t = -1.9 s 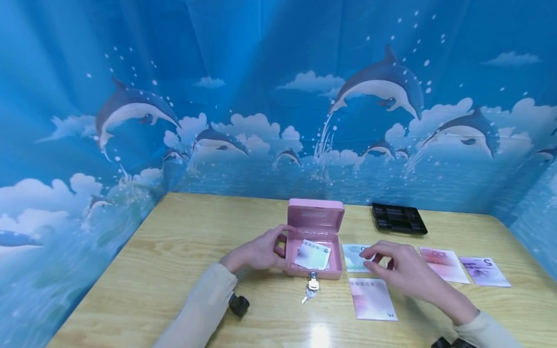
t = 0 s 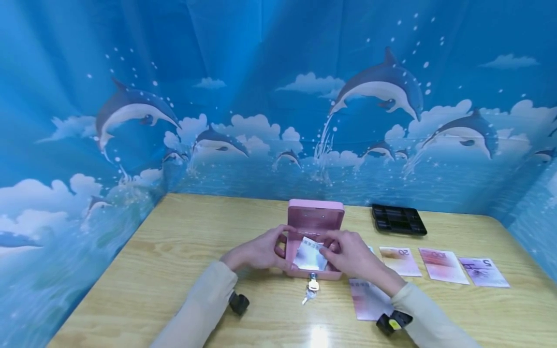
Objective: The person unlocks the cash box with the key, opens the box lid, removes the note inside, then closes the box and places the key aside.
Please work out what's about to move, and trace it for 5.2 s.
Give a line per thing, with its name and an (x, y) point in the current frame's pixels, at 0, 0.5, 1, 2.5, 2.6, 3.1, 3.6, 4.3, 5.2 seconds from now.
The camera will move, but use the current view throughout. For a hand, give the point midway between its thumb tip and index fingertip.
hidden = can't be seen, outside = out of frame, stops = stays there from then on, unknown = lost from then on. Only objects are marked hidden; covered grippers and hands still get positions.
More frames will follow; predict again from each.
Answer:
folded blue banknote: (311, 254) (312, 254) (312, 254) (362, 254) (368, 257) (394, 272) (417, 291) (419, 299) (418, 304)
right hand: (318, 247) (320, 250) (319, 250) (368, 241) (372, 242) (397, 255) (417, 275) (418, 287) (414, 292)

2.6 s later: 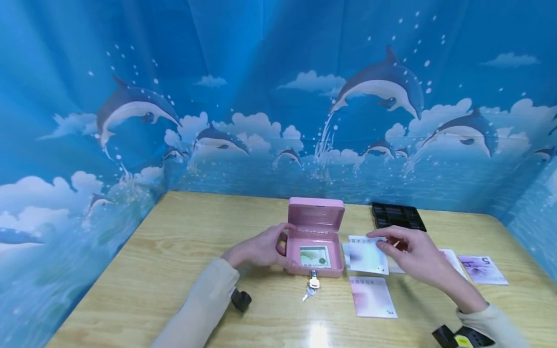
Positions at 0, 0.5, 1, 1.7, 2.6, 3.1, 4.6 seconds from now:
folded blue banknote: (368, 255) (394, 269) (418, 288) (419, 297) (418, 301) (408, 301) (408, 301)
right hand: (372, 240) (396, 253) (416, 273) (417, 285) (414, 290) (409, 277) (339, 250)

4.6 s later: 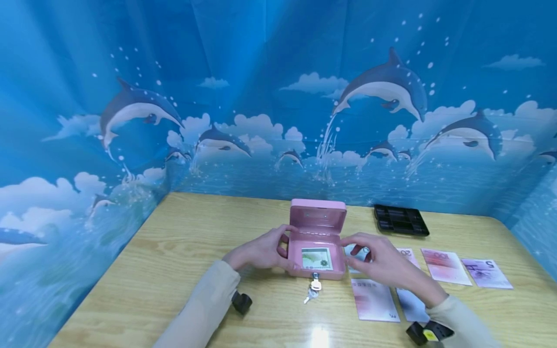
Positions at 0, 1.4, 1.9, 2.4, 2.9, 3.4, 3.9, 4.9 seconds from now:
folded green banknote: (317, 258) (315, 259) (317, 257) (318, 258) (322, 262) (323, 259) (325, 255) (363, 258)
right hand: (341, 252) (322, 254) (323, 251) (324, 254) (326, 259) (326, 254) (330, 248) (368, 248)

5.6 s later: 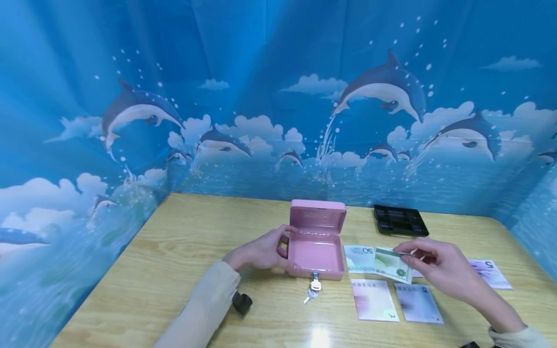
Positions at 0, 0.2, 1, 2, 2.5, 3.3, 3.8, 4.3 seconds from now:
folded green banknote: (393, 266) (400, 267) (444, 285) (465, 308) stops
right hand: (397, 254) (404, 257) (445, 272) (463, 293) (461, 294) (437, 252) (410, 225) (402, 224)

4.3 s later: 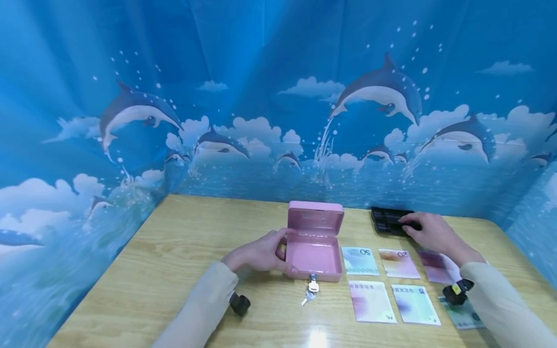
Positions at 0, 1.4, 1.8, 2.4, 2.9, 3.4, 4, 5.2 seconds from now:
black coin tray: (398, 222) (393, 227) (389, 233) (382, 242) (370, 247) (354, 249) (330, 250) (315, 252)
right hand: (399, 225) (394, 232) (390, 237) (384, 248) (371, 253) (354, 257) (332, 254) (315, 257)

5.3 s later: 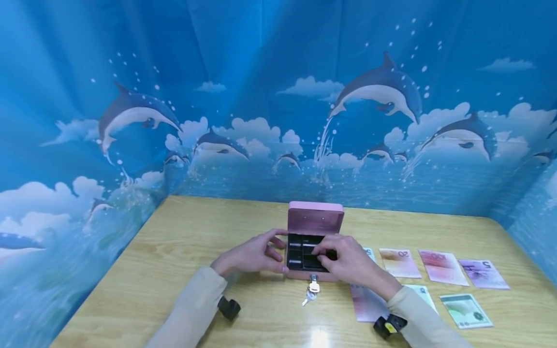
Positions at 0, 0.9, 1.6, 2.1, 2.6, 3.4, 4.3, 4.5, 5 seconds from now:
pink cash box: (314, 241) (314, 241) (314, 241) (314, 244) (313, 250) stops
left hand: (288, 251) (283, 222) (291, 205) (294, 216) (293, 230) (294, 253) (295, 255) (293, 248) (294, 248)
right hand: (315, 258) (334, 231) (339, 207) (339, 217) (336, 233) (336, 255) (336, 262) (336, 264) (317, 302)

